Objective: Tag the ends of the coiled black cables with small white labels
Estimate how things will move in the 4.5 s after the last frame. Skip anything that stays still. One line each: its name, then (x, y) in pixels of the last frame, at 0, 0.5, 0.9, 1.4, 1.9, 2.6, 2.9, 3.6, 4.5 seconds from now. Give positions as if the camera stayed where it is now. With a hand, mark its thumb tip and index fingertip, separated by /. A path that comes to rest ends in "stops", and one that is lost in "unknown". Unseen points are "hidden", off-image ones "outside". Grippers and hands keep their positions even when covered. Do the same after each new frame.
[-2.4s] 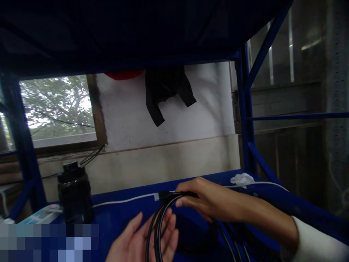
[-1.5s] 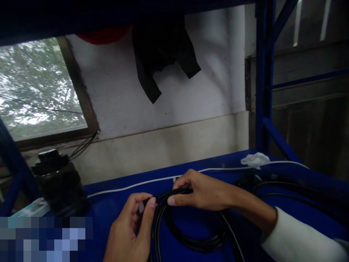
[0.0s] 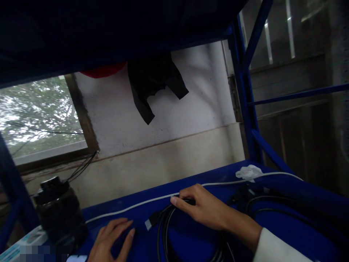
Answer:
coiled black cable: (192, 237) (195, 246) (194, 252) (196, 255) (197, 258) (196, 256) (194, 252) (194, 260) (194, 259)
small twist tie: hidden hidden hidden (133, 228) (129, 227) (134, 217) (167, 192) (174, 199) (176, 200)
right hand: (171, 200)/(190, 212) (171, 204)/(190, 216) (171, 205)/(188, 217) (171, 207)/(190, 218) (171, 207)/(190, 218) (171, 206)/(191, 217) (172, 205)/(183, 214) (175, 199)/(177, 208) (177, 194)/(180, 203)

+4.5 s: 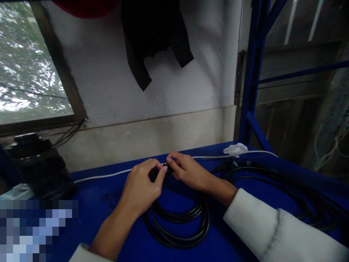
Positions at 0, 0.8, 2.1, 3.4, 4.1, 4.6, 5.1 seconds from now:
left hand: (164, 168)/(165, 172) (164, 169)/(165, 174) (167, 176)/(168, 182) (168, 179)/(166, 187) (165, 173)/(163, 172) (167, 175)/(166, 173) (167, 173)/(169, 172)
right hand: (167, 160)/(168, 167) (166, 161)/(164, 164) (163, 168)/(169, 176) (162, 167)/(171, 177) (164, 167)/(174, 178) (165, 166)/(171, 179) (165, 163)/(173, 178)

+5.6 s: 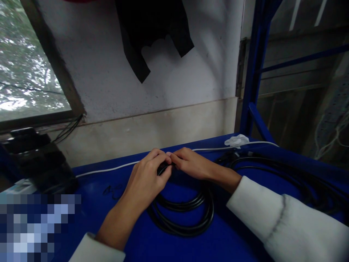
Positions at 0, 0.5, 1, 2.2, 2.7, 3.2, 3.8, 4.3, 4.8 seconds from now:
left hand: (169, 166)/(172, 164) (169, 166)/(173, 164) (169, 167)/(171, 164) (171, 168)/(177, 169) (171, 168)/(173, 171) (169, 163)/(171, 164) (165, 159)/(168, 162) (166, 157)/(168, 158) (167, 155)/(167, 155)
right hand: (167, 154)/(176, 169) (168, 154)/(176, 169) (167, 154)/(175, 168) (164, 153)/(175, 170) (166, 154)/(173, 170) (165, 158)/(171, 169) (168, 161)/(167, 165) (165, 160)/(164, 163) (164, 158)/(165, 162)

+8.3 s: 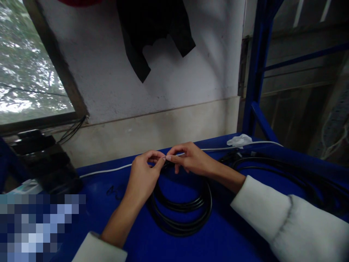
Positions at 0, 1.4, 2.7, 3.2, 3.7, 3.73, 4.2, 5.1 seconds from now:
left hand: (166, 156)/(167, 157) (166, 156)/(168, 160) (165, 156)/(165, 160) (166, 155)/(169, 160) (168, 160)/(171, 160) stops

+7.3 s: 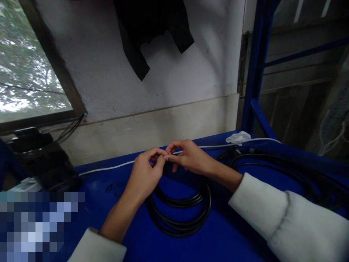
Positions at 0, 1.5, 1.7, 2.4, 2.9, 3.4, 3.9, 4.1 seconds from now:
right hand: (161, 158)/(165, 157) (168, 156)/(165, 155) stops

